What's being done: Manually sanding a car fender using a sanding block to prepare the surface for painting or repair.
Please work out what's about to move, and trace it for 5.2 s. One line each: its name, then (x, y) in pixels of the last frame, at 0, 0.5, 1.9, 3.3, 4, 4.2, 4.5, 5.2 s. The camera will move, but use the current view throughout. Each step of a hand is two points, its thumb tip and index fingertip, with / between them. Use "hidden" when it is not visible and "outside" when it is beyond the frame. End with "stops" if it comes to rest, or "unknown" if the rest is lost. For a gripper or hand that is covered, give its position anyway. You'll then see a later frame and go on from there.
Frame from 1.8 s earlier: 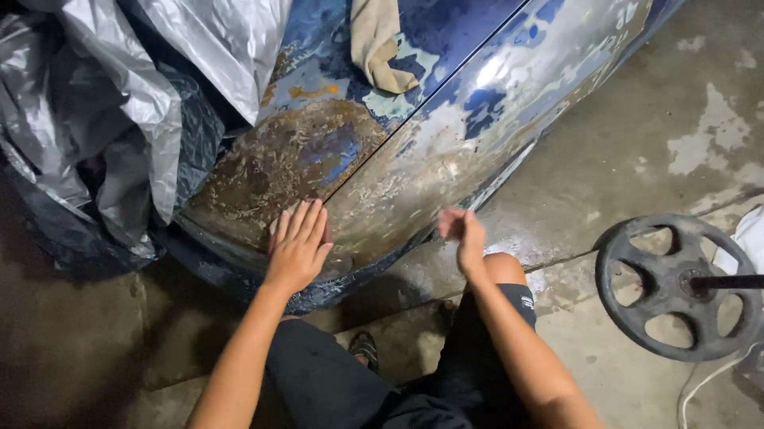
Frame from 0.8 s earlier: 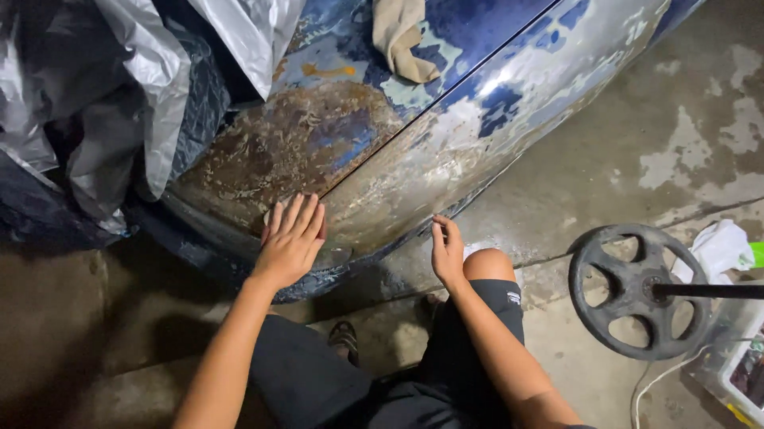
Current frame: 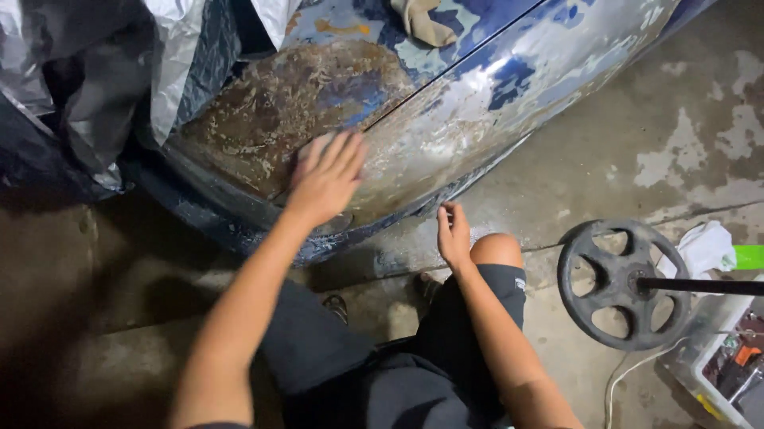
reddish sanding block: (325, 163) (442, 165) (350, 197) hidden (505, 139) (424, 175) (371, 195) (356, 202)
left hand: (361, 176)/(365, 145) (449, 186)/(479, 164) (374, 207)/(384, 186) (487, 169)/(523, 157) (516, 149)/(545, 137) (440, 180)/(462, 163) (394, 202)/(408, 184) (377, 213)/(393, 194)
right hand: (442, 208)/(441, 205) (440, 207)/(442, 203) (506, 211)/(469, 205) (480, 221)/(452, 218) (467, 214)/(445, 216) (467, 213)/(444, 216) (476, 212)/(452, 214) (465, 211)/(449, 215)

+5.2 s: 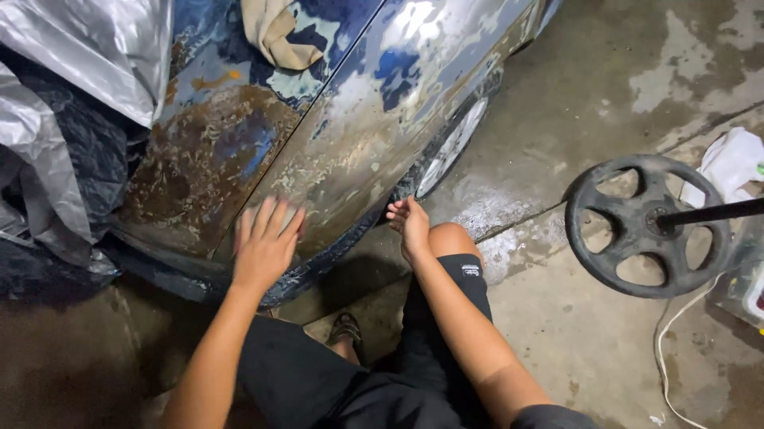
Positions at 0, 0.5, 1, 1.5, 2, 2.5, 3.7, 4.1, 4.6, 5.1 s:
reddish sanding block: (266, 229) (389, 124) (252, 233) (396, 134) (302, 234) (344, 174) (348, 198) (370, 175) (366, 170) (357, 169)
left hand: (295, 231)/(302, 209) (411, 136)/(432, 114) (279, 237)/(285, 212) (409, 146)/(432, 120) (324, 231)/(338, 210) (369, 180)/(382, 155) (376, 200)/(382, 173) (403, 182)/(403, 150) (398, 191)/(404, 153) (394, 183)/(393, 148)
right hand: (412, 196)/(398, 205) (425, 190)/(408, 198) (420, 195)/(404, 205) (443, 192)/(420, 198) (430, 189)/(408, 197) (435, 191)/(413, 198) (423, 193)/(403, 202) (423, 194)/(402, 202) (430, 193)/(405, 200) (433, 194)/(408, 202)

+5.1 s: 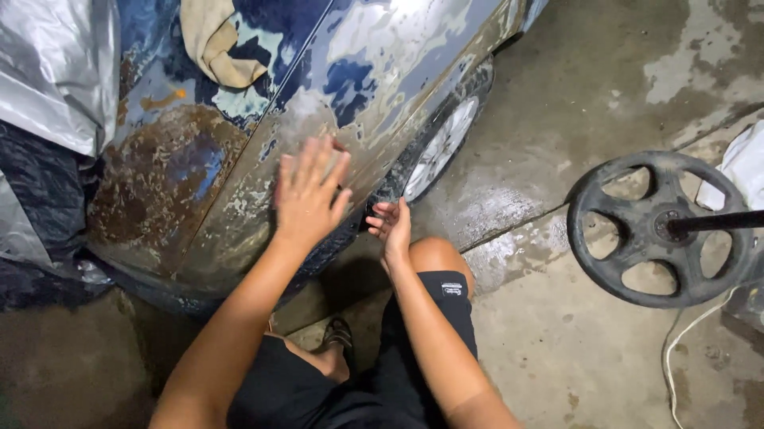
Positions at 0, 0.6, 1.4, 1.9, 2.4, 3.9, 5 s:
reddish sanding block: (309, 178) (320, 183) (351, 141) (209, 236) (346, 115) (251, 162) (340, 62)
left hand: (351, 190)/(346, 154) (360, 206)/(357, 166) (392, 168)/(395, 129) (261, 245)/(240, 213) (388, 150)/(379, 95) (288, 169)/(278, 136) (378, 73)/(376, 28)
right hand: (404, 198)/(380, 206) (406, 194)/(383, 203) (409, 196)/(387, 205) (401, 190)/(381, 203) (408, 192)/(394, 210) (409, 202)/(401, 209) (415, 198)/(402, 209)

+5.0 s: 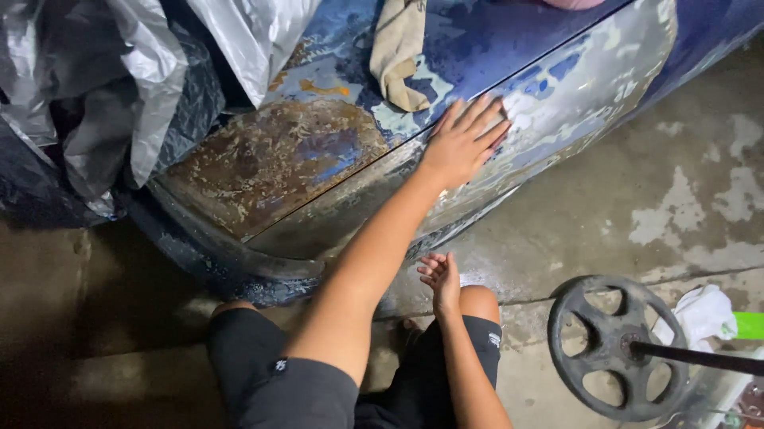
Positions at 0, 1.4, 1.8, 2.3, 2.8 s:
reddish sanding block: (467, 129) (390, 176) (268, 247) (415, 157) (412, 168)
left hand: (494, 151)/(510, 121) (423, 206)/(430, 167) (302, 260)/(299, 231) (443, 181)/(462, 152) (443, 197)/(450, 161)
right hand: (451, 251)/(431, 255) (445, 250)/(426, 255) (429, 252)/(413, 257) (440, 252)/(418, 252) (444, 250)/(416, 251)

